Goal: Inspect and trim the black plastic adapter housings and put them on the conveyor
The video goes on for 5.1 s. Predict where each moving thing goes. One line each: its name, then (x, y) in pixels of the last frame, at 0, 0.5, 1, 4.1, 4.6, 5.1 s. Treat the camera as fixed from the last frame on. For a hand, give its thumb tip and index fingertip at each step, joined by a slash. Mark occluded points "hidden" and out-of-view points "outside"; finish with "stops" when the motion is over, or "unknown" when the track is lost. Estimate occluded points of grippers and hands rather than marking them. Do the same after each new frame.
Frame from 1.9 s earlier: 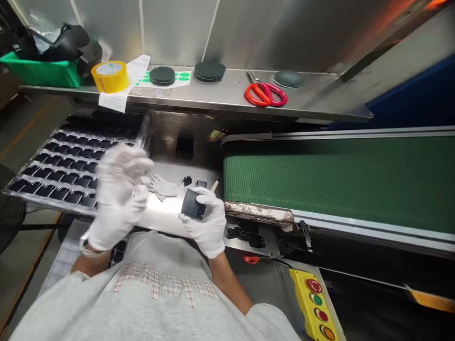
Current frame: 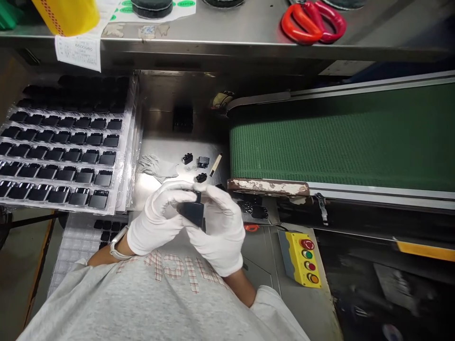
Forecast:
black plastic adapter housing: (201, 177) (201, 177) (201, 177) hidden (226, 184) (222, 188)
left hand: (192, 217)/(194, 197) (194, 220)/(199, 204) (191, 217)/(200, 204) (193, 202)/(192, 200) (223, 173)/(226, 183) (235, 176)/(220, 206)
right hand: (184, 217)/(207, 187) (186, 222)/(192, 228) (201, 216)/(209, 242) unknown

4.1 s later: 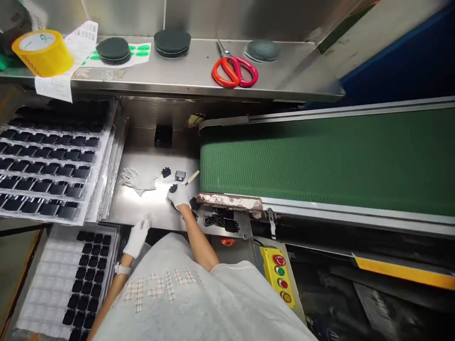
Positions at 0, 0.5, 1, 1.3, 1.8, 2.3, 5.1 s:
black plastic adapter housing: hidden (172, 194) (164, 195) (158, 199) (159, 205) (165, 210) (143, 196)
left hand: (157, 213)/(159, 211) (160, 187)/(170, 195) (166, 190)/(156, 215) (161, 196)/(147, 207) (161, 206)/(153, 222) (156, 198)/(161, 228) (146, 205)/(136, 187)

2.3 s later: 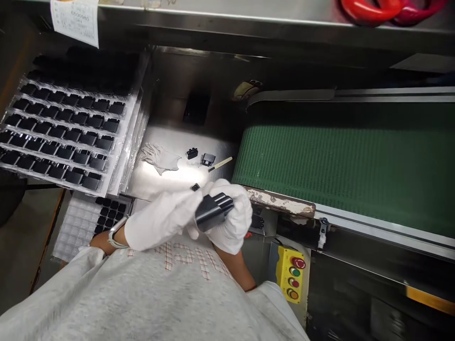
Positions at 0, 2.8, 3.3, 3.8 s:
black plastic adapter housing: (213, 211) (180, 187) (189, 206) (186, 189)
left hand: (199, 193)/(199, 227) (183, 198)/(172, 174) (198, 228)/(190, 198) (187, 194)/(177, 177)
right hand: (232, 199)/(210, 199) (196, 186)/(191, 207) (198, 185)/(204, 201) (197, 181)/(199, 190)

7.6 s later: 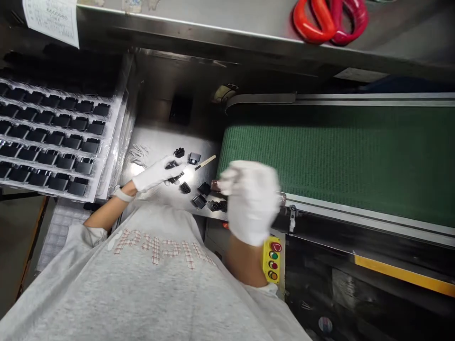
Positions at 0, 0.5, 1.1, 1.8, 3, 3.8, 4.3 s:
black plastic adapter housing: (173, 171) (177, 186) (176, 199) (178, 209) (183, 198) (180, 204) (179, 207)
left hand: (189, 166)/(188, 165) (180, 182)/(182, 168) (174, 193)/(179, 171) (183, 221)/(187, 200) unknown
right hand: (232, 172)/(224, 165) (170, 197)/(181, 175) (172, 213)/(182, 193) (179, 218)/(189, 217) (171, 202)/(185, 183) (170, 203)/(183, 180) (169, 206)/(186, 184)

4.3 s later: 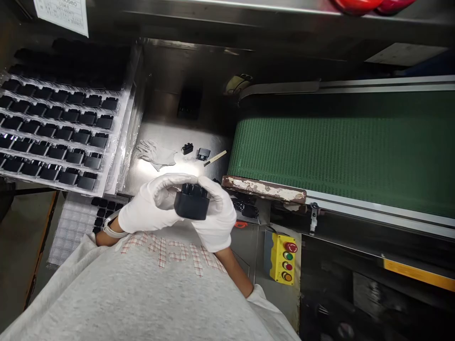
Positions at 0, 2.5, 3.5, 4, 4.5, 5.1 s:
orange-handled trimming tool: (240, 224) (198, 243) (197, 234) (194, 237) (192, 237) (189, 235)
left hand: (188, 214)/(193, 181) (166, 211)/(167, 211) (166, 213)/(163, 209) unknown
right hand: (181, 201)/(200, 177) (204, 255)/(207, 251) (201, 245)/(207, 244) (201, 246)/(203, 238) (198, 245)/(202, 246) (195, 245)/(200, 245)

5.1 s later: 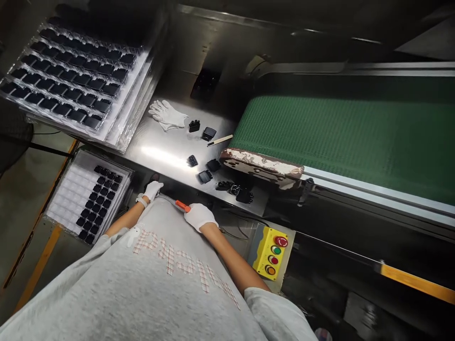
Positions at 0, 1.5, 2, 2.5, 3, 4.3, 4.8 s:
black plastic adapter housing: hidden hidden (155, 191) (153, 189) (158, 188) (155, 184) (153, 182)

